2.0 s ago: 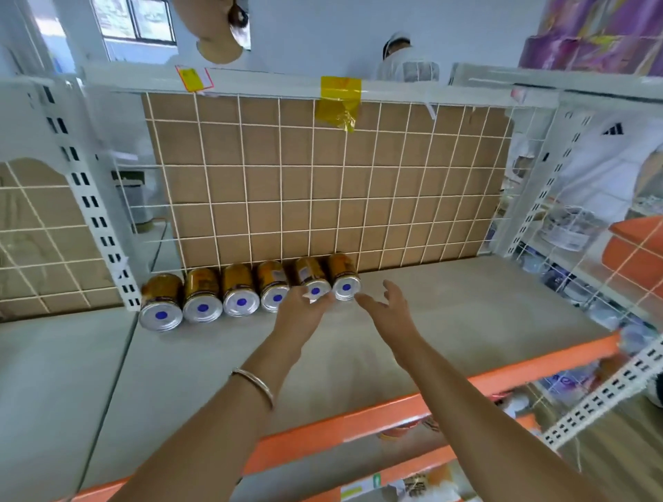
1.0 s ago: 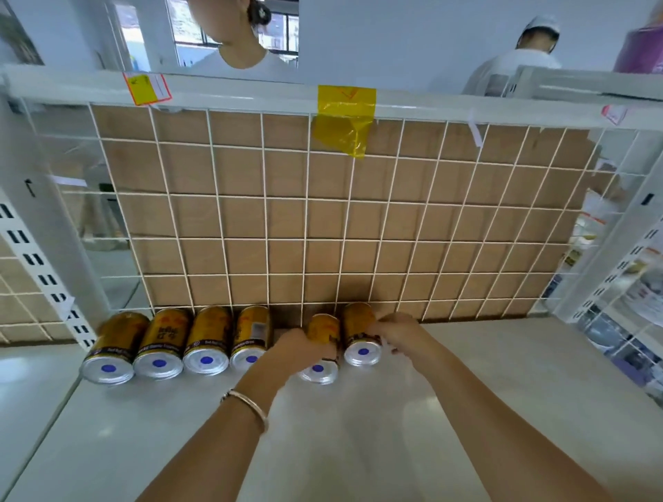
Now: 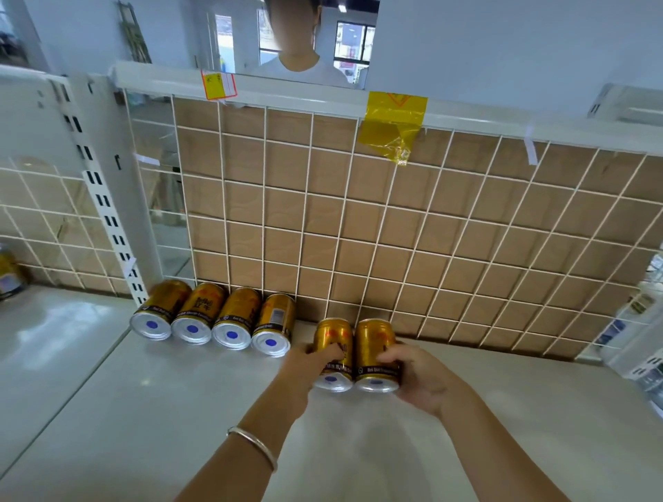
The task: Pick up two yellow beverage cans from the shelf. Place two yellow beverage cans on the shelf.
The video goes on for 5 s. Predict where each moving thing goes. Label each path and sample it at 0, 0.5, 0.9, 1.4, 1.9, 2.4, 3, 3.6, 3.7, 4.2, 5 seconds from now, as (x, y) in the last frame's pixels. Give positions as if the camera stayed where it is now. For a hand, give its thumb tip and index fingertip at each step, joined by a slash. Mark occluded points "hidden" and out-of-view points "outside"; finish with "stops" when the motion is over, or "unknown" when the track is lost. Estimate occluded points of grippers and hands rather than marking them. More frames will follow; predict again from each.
yellow Red Bull can: (376, 355) (352, 356) (254, 386) outside outside outside outside outside outside outside outside
yellow Red Bull can: (334, 354) (303, 366) (196, 424) outside outside outside outside outside outside outside outside
left hand: (344, 355)/(330, 351) (313, 367)/(315, 359) (220, 424)/(232, 400) outside outside outside outside outside outside outside outside
right hand: (370, 369)/(357, 348) (364, 393)/(338, 341) (249, 422)/(230, 363) outside outside outside outside outside outside outside outside

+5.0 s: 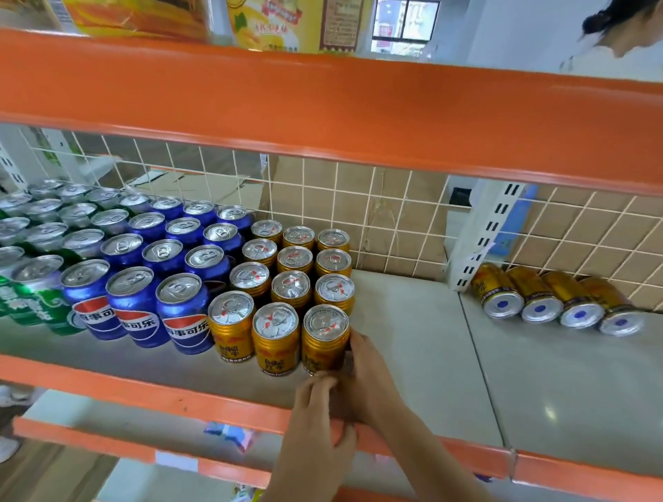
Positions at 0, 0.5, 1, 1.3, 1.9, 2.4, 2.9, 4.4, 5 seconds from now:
yellow Red Bull can: (610, 305) (610, 305) (610, 305) (610, 305) (610, 305) (598, 307) (659, 342) outside (645, 482)
yellow Red Bull can: (573, 300) (573, 300) (573, 300) (573, 300) (573, 300) (559, 287) (626, 339) (648, 383) (515, 454)
left hand: (351, 427)/(344, 378) (543, 386)/(487, 348) outside outside (622, 298)/(595, 290) (613, 301)/(566, 277) (658, 335)/(662, 329) outside outside/(533, 451)
right hand: (309, 377)/(329, 327) (523, 370)/(532, 346) outside outside outside (610, 301)/(609, 308) (660, 332)/outside outside (628, 491)/(599, 477)

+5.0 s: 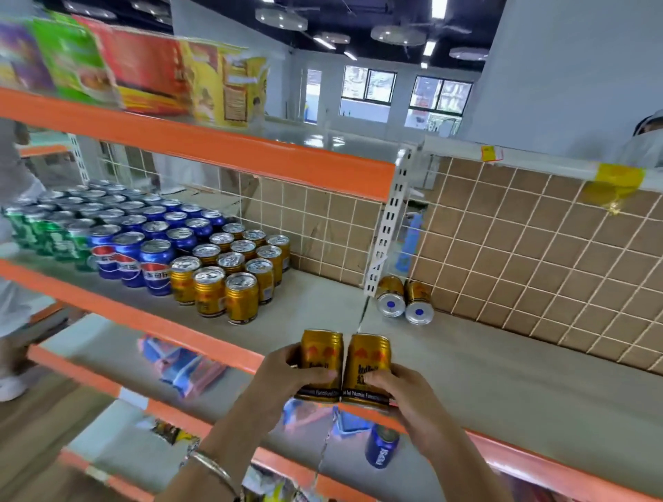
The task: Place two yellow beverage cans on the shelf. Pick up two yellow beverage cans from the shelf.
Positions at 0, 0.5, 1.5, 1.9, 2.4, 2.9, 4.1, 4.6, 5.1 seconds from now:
yellow Red Bull can: (368, 371) (336, 328) (306, 268) (301, 260) (300, 253) stops
yellow Red Bull can: (320, 365) (286, 341) (277, 323) (277, 323) (287, 308) (298, 279) (292, 272) stops
left hand: (337, 385)/(325, 359) (297, 357)/(289, 330) (277, 348)/(278, 307) (283, 319)/(279, 319) (291, 324)/(285, 296) (287, 321)/(277, 286) (290, 327)/(294, 299) (361, 312)/(356, 301) (404, 291)/(387, 294)
right hand: (366, 383)/(361, 381) (331, 329)/(334, 333) (295, 274)/(311, 262) (291, 272)/(307, 255) (294, 313)/(293, 294) (291, 277)/(307, 268) (369, 291)/(398, 281) (423, 305)/(444, 307) (422, 302)/(428, 311)

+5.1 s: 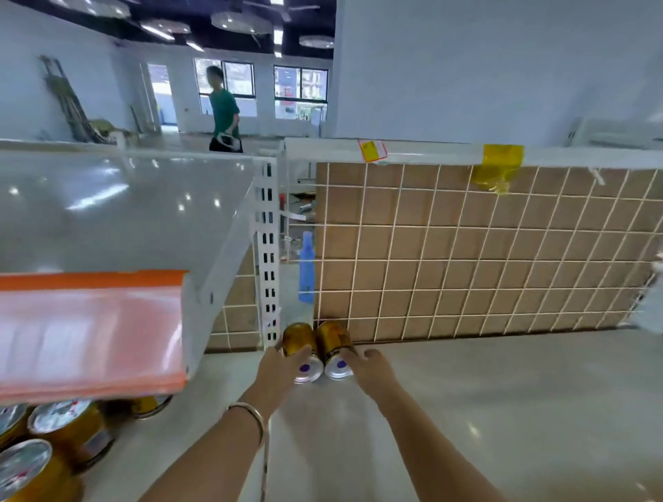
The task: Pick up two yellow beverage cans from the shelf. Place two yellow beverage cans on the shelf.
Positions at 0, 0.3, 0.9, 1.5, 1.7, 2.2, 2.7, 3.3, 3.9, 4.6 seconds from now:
yellow Red Bull can: (336, 350) (344, 360) (358, 400) (311, 441) (243, 498) outside (125, 458) (103, 429) (68, 437) (68, 437)
yellow Red Bull can: (301, 352) (309, 370) (315, 393) (256, 432) (175, 493) outside outside outside outside (101, 478)
left hand: (317, 345)/(296, 350) (336, 378)/(298, 365) (336, 382)/(317, 397) (277, 456)/(272, 441) outside outside outside outside outside outside/(72, 498)
right hand: (342, 349)/(351, 356) (337, 364)/(357, 365) (351, 389)/(361, 398) (303, 436)/(312, 430) (242, 485)/(251, 466) outside (103, 457)/(159, 415) (92, 452)/(135, 391) outside/(86, 501) outside/(127, 442)

